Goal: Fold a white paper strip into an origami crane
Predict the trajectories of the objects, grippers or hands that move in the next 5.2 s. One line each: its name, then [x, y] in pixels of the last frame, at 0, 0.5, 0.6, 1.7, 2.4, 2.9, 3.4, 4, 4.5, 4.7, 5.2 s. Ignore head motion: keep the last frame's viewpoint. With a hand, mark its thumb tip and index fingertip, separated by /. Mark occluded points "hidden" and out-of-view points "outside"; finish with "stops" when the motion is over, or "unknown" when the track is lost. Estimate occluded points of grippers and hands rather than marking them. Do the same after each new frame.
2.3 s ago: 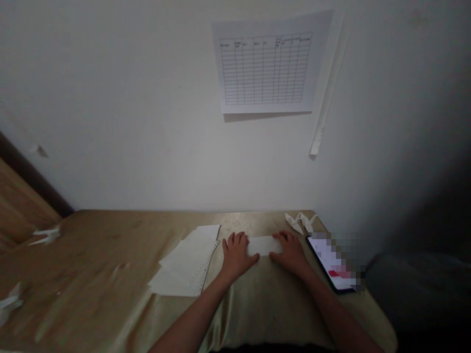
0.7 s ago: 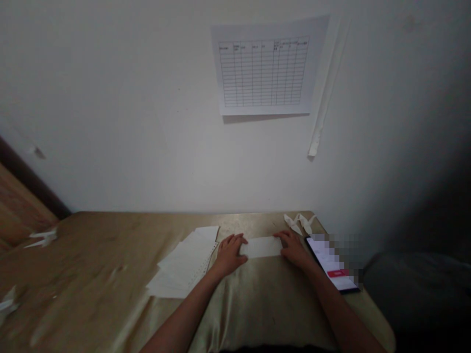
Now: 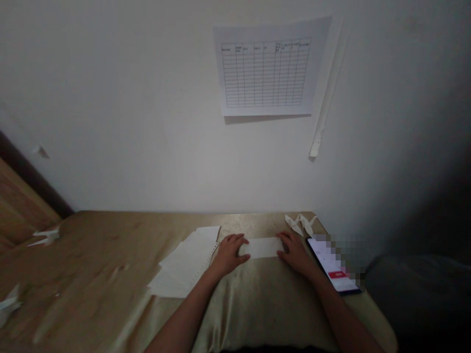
white paper sheet with perforated edge: [263, 248] [263, 247] [263, 247] [266, 250] [266, 263] [263, 261] [265, 263] [269, 250] [265, 248] stops
left hand: [247, 257]/[248, 243] [248, 258]/[247, 237] [248, 258]/[247, 237] [244, 240]/[249, 239] [249, 273]/[251, 249] [245, 255]/[250, 242] [257, 267]/[257, 245] [251, 253]/[254, 240] [255, 255]/[254, 244] [255, 259]/[257, 244] [260, 281]/[261, 250]
right hand: [281, 253]/[277, 235] [282, 253]/[277, 237] [281, 252]/[277, 235] [283, 232]/[279, 250] [275, 266]/[270, 252] [274, 261]/[268, 250] [276, 252]/[269, 247] [284, 244]/[277, 235] [279, 245]/[277, 248] [279, 251]/[273, 245] [276, 258]/[268, 246]

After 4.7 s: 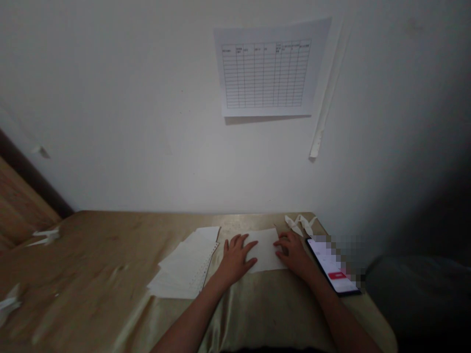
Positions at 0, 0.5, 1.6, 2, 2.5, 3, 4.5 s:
left hand: [255, 260]/[257, 244] [260, 282]/[260, 251] [252, 254]/[252, 238] stops

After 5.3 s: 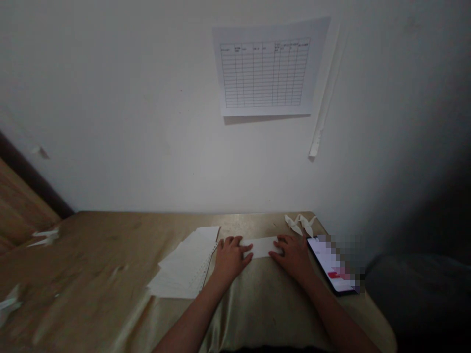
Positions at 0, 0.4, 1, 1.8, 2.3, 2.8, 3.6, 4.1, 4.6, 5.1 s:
left hand: [251, 255]/[251, 247] [250, 256]/[256, 247] [262, 257]/[255, 247] [246, 259]/[249, 245] [243, 260]/[247, 246] [242, 262]/[246, 245] [260, 259]/[251, 243] [259, 258]/[250, 242] [249, 261]/[250, 243] [242, 262]/[248, 243]
right hand: [273, 251]/[273, 245] [273, 251]/[273, 245] [267, 253]/[274, 244] [276, 254]/[273, 241] [281, 255]/[274, 243] [287, 255]/[274, 243] [267, 256]/[272, 243] [271, 257]/[272, 242] [280, 256]/[274, 241] [286, 255]/[275, 241]

